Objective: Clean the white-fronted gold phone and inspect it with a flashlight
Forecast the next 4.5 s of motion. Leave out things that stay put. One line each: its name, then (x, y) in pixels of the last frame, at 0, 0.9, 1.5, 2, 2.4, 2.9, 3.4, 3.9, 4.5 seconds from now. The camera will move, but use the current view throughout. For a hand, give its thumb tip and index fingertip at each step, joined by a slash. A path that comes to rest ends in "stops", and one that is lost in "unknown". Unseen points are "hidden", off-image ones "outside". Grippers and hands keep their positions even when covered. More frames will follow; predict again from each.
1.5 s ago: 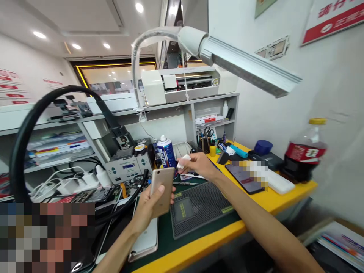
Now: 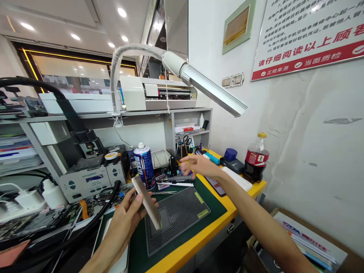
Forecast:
white-fronted gold phone: (147, 202) (162, 211) (165, 220) (167, 214) (165, 210) (165, 207) (165, 206) (166, 208) (167, 208)
left hand: (142, 192)/(140, 185) (151, 219)/(151, 200) (151, 245)/(157, 227) (149, 235)/(158, 217) (148, 225)/(155, 215) (149, 220)/(151, 204) (151, 219)/(157, 207) (154, 221)/(159, 209) (152, 220)/(160, 210)
right hand: (181, 165)/(180, 161) (182, 220)/(169, 206) (182, 217)/(171, 210) (184, 211)/(173, 204) (183, 208)/(177, 200) (184, 205)/(175, 194) (183, 200)/(174, 199) (182, 201)/(175, 200) (183, 196)/(176, 200)

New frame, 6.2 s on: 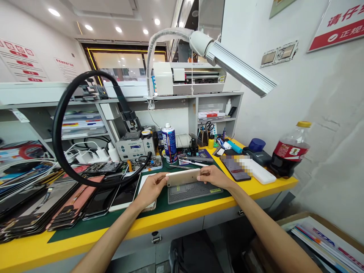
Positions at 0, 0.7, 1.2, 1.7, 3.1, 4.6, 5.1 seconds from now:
white-fronted gold phone: (183, 177) (181, 168) (177, 170) (175, 172) (176, 165) (171, 160) (171, 164)
left hand: (170, 177)/(174, 175) (172, 182)/(176, 182) (172, 184)/(176, 187) (168, 174)/(173, 173) (172, 158)/(176, 157) (166, 170)/(171, 162) (165, 175)/(169, 165)
right hand: (197, 178)/(200, 181) (187, 158)/(184, 158) (175, 161)/(173, 161) (174, 163)/(171, 162) (176, 158)/(171, 155) (175, 166)/(174, 162) (173, 172)/(172, 165)

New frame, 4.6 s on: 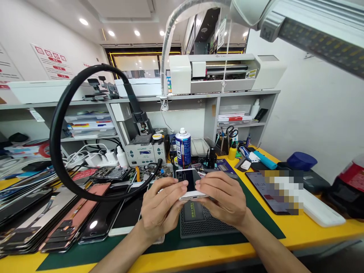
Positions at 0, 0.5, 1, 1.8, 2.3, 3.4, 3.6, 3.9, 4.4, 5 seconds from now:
white-fronted gold phone: (189, 184) (191, 193) (192, 203) (192, 202) (194, 199) (195, 196) (195, 194) (194, 201) (197, 181) (186, 177)
left hand: (182, 198)/(189, 190) (181, 207)/(188, 197) (181, 221)/(183, 211) (182, 220)/(190, 212) (182, 210)/(191, 205) (182, 204)/(181, 186) (185, 198)/(186, 186) (187, 199)/(191, 189) (188, 191)/(190, 194) (172, 184)/(168, 175)
right hand: (196, 196)/(195, 191) (193, 207)/(194, 199) (197, 220)/(205, 213) (194, 218)/(196, 214) (194, 211)/(192, 209) (193, 203)/(188, 198) (193, 197)/(187, 194) (198, 183)/(194, 184) (224, 166)/(217, 166) (204, 185)/(204, 181)

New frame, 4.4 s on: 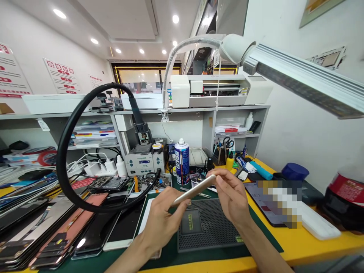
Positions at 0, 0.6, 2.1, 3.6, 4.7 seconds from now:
white-fronted gold phone: (195, 190) (184, 187) (183, 190) (191, 187) (187, 194)
left hand: (186, 201)/(188, 203) (171, 193)/(168, 185) (165, 195)/(171, 186) (171, 184)/(174, 173) (180, 199)/(187, 191)
right hand: (220, 176)/(213, 175) (201, 194)/(201, 190) (197, 196)/(198, 189) (199, 192)/(199, 190) (190, 199)/(187, 192)

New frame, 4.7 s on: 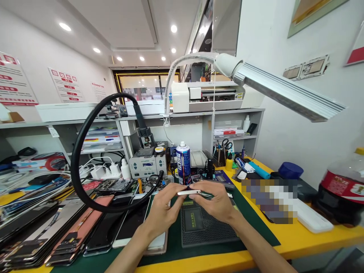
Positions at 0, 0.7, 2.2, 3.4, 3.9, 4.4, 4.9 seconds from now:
white-fronted gold phone: (189, 192) (189, 190) (188, 189) (188, 189) (182, 189) (192, 180) (190, 182)
left hand: (183, 196)/(189, 189) (181, 197)/(184, 193) (180, 197)/(182, 194) (183, 195)/(185, 189) (182, 190)/(180, 182) (182, 188)/(183, 186) (178, 188)/(181, 183)
right hand: (192, 196)/(189, 190) (193, 196)/(189, 189) (195, 193)/(190, 185) (193, 185)/(187, 189) (195, 185)/(188, 189) (215, 174)/(204, 178) (197, 185)/(196, 178)

